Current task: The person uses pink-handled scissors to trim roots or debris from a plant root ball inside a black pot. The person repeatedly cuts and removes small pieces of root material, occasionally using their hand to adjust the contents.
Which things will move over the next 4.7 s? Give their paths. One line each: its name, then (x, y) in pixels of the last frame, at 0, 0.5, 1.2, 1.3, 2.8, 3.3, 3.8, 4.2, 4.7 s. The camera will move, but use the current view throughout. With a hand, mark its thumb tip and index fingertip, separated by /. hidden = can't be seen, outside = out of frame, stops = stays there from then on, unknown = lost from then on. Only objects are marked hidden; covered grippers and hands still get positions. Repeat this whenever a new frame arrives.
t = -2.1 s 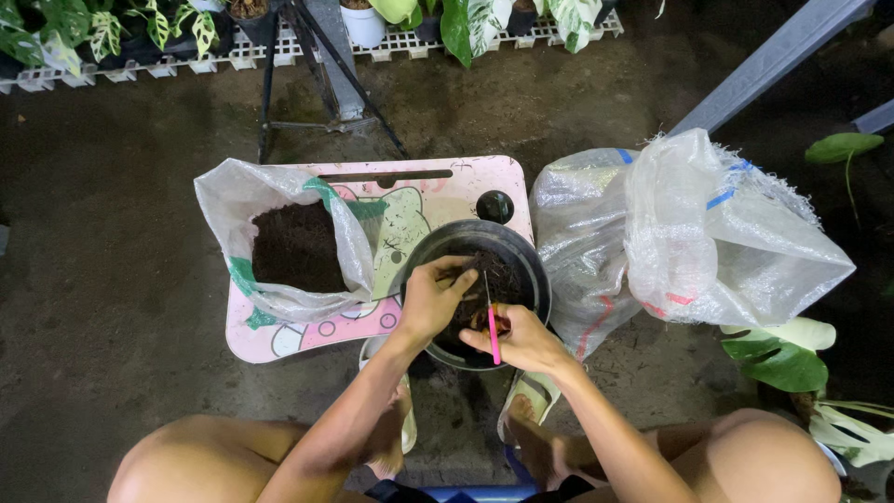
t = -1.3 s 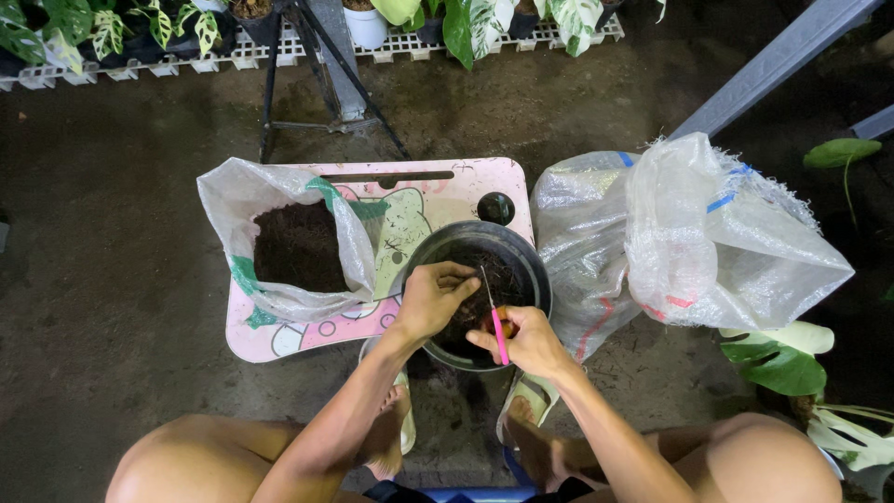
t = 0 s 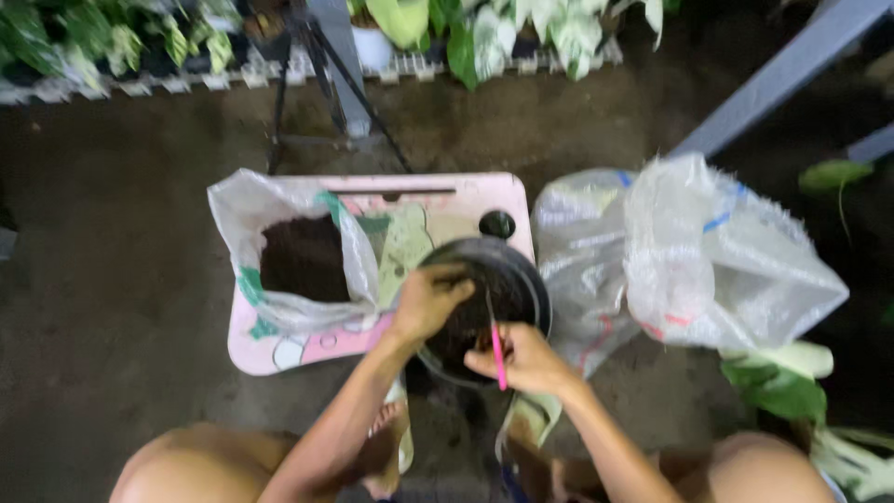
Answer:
pink-handled scissors: (494, 337) (496, 336) (504, 328) (505, 330) (502, 336) (502, 333) (500, 341) (499, 339) (519, 326)
dark clump of roots and soil: (467, 291) (469, 283) (481, 309) (481, 315) (479, 292) (480, 309) (468, 324) (464, 320) (462, 297)
left hand: (469, 289)/(463, 271) (470, 277)/(462, 266) (487, 297)/(483, 292) (488, 302)/(486, 297) (480, 281)/(479, 272) (485, 297)/(485, 294) (474, 312)/(475, 311) (469, 310)/(469, 308) (465, 286)/(464, 281)
right hand: (470, 359)/(484, 355) (475, 379)/(483, 337) (479, 355)/(489, 337) (477, 363)/(492, 338) (473, 356)/(484, 354) (478, 353)/(501, 356) (481, 373)/(497, 367) (484, 368)/(502, 367) (493, 348)/(502, 347)

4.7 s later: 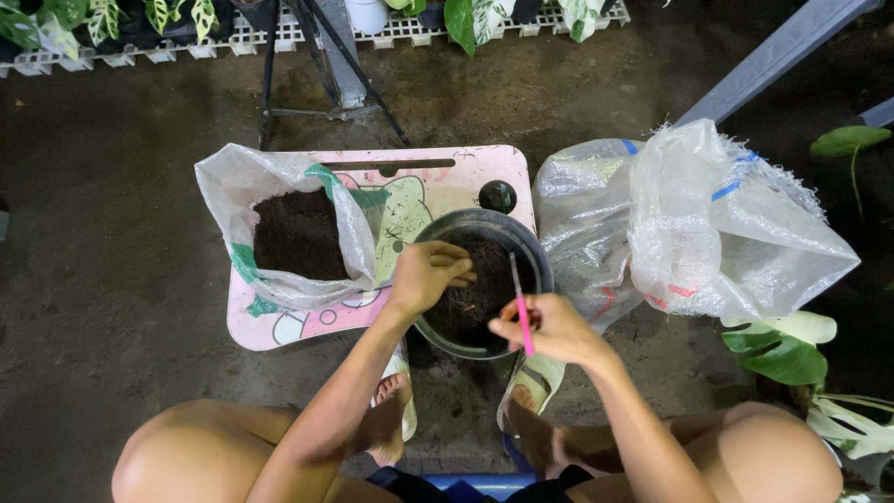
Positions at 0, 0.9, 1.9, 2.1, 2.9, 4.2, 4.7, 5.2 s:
pink-handled scissors: (521, 303) (501, 310) (507, 312) (508, 313) (516, 310) (571, 308) (579, 296) (568, 305)
dark clump of roots and soil: (462, 275) (475, 286) (484, 275) (486, 277) (466, 290) hidden hidden hidden
left hand: (464, 263)/(464, 258) (481, 275)/(482, 271) (476, 247)/(497, 239) (481, 249)/(496, 237) (469, 281)/(466, 269) (478, 327)/(464, 252) (479, 277)/(484, 239) (496, 317)/(510, 274)
right hand: (494, 326)/(504, 325) (475, 331)/(490, 339) (480, 332)/(487, 332) (481, 334)/(488, 330) (488, 327)/(495, 329) (550, 333)/(573, 316) (558, 317)/(586, 309) (555, 325)/(575, 305)

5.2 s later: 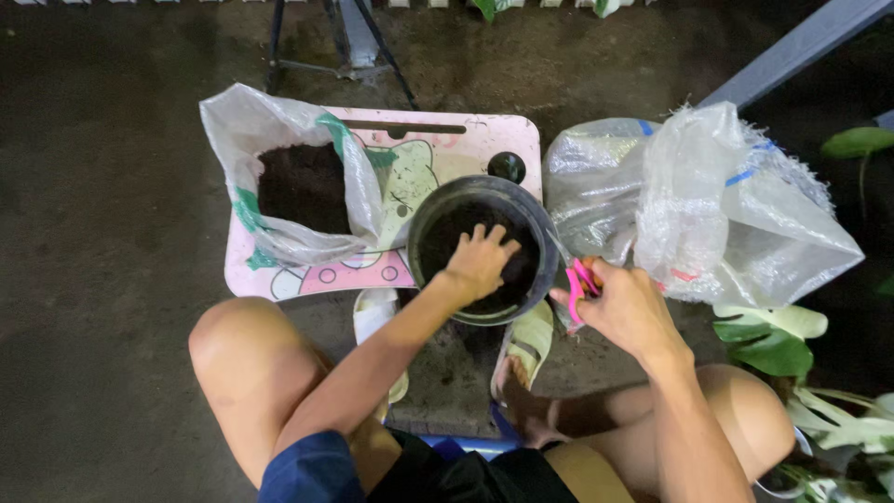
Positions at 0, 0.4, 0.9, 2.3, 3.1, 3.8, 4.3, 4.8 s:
pink-handled scissors: (574, 275) (589, 277) (594, 276) (581, 266) (535, 269) (514, 295) (505, 281) (505, 286)
dark clump of roots and soil: hidden hidden hidden (512, 253) (476, 228) (487, 246) (470, 236) (473, 241)
left hand: (499, 285)/(517, 244) (504, 228)/(511, 217) (515, 286)/(528, 274) (527, 269)/(527, 239) (482, 234)/(481, 227) (493, 255)/(492, 258) (473, 238)/(472, 230) (475, 247)/(473, 232)
right hand: (560, 293)/(581, 277) (572, 291)/(598, 276) (577, 292)/(601, 272) (558, 281)/(566, 254) (505, 287)/(510, 271) (486, 322)/(513, 318) (481, 304)/(497, 301) (482, 320)/(502, 299)

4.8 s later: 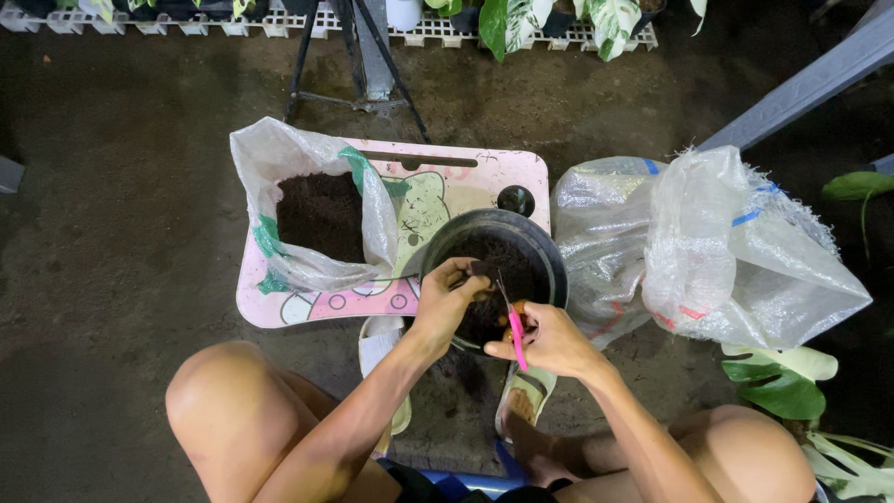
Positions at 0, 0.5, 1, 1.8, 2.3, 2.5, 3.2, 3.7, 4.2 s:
pink-handled scissors: (513, 320) (513, 326) (515, 319) (514, 316) (523, 311) (530, 307) (589, 285) (534, 329) (529, 334)
dark clump of roots and soil: (482, 274) (487, 271) (489, 274) (484, 274) (489, 275) (491, 292) (499, 280) (505, 271) (506, 291)
left hand: (484, 280)/(482, 265) (488, 279)/(490, 265) (497, 284)/(490, 267) (489, 281)/(480, 265) (496, 284)/(489, 261) (498, 286)/(502, 279) (457, 272)/(456, 263) (505, 270)/(501, 259) (508, 290)/(506, 283)
right hand: (490, 354)/(510, 333) (489, 351)/(505, 332) (488, 345)/(519, 338) (485, 334)/(518, 338) (496, 333)/(524, 330) (501, 327)/(519, 324) (558, 294)/(570, 285) (508, 364)/(519, 323) (501, 364)/(523, 344)

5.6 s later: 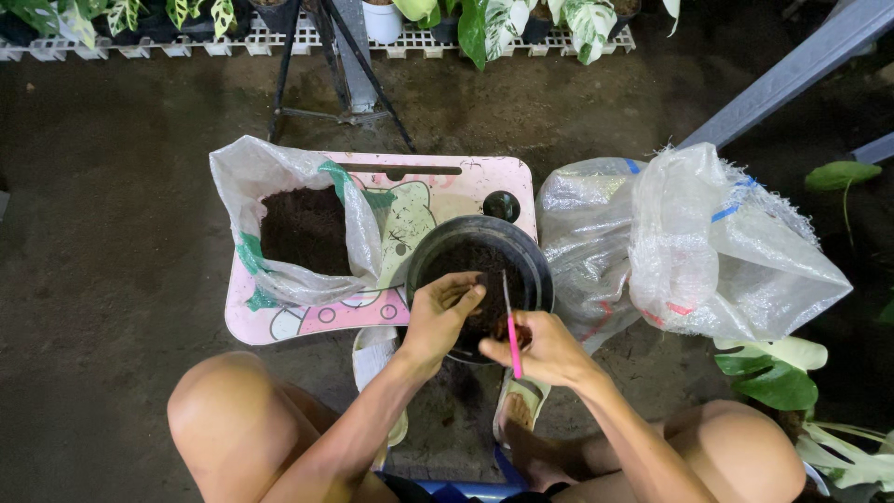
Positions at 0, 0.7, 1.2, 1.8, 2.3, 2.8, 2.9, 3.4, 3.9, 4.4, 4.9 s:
left hand: (482, 290)/(483, 279) (482, 292)/(477, 278) (480, 286)/(482, 279) (478, 287)/(480, 281) (477, 290)/(479, 286) (478, 291)/(480, 287) (471, 284)/(473, 278) (469, 279)/(466, 270) (478, 288)/(476, 278) (485, 298)/(481, 291) (473, 291)/(469, 276)
right hand: (482, 350)/(504, 346) (476, 358)/(497, 336) (477, 347)/(515, 347) (477, 344)/(514, 344) (477, 346)/(507, 340) (477, 346)/(516, 339) (482, 352)/(518, 341) (480, 349)/(497, 315) (477, 349)/(499, 326) (480, 352)/(506, 335) (480, 343)/(514, 338)

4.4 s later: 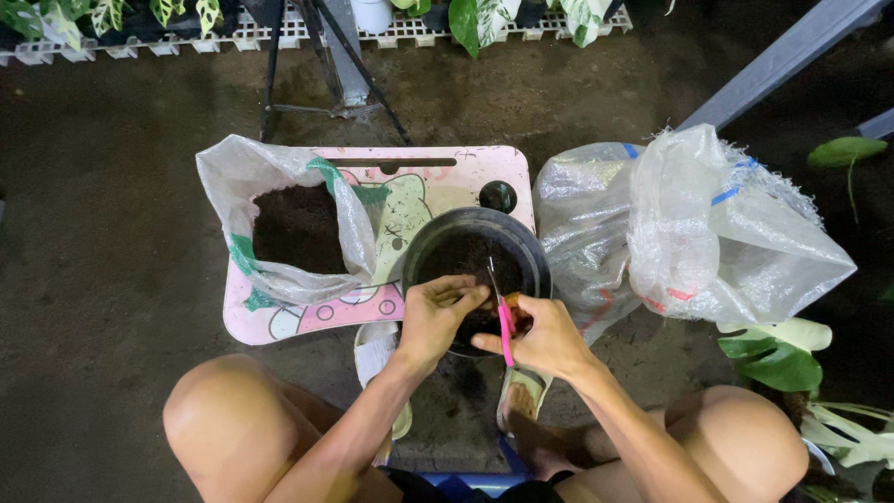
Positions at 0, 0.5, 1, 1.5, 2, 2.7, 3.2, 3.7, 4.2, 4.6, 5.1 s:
left hand: (481, 292)/(478, 284) (469, 285)/(465, 270) (476, 288)/(471, 275) (474, 295)/(471, 285) (472, 289)/(474, 279) (481, 294)/(482, 284) (484, 305)/(485, 297) (478, 303)/(476, 295) (476, 294)/(472, 284) (474, 292)/(471, 284) (474, 298)/(480, 294)
right hand: (477, 346)/(504, 329) (478, 337)/(512, 331) (477, 344)/(508, 328) (477, 341)/(512, 332) (476, 358)/(505, 340) (480, 356)/(518, 337) (482, 358)/(522, 341) (481, 352)/(517, 339) stops

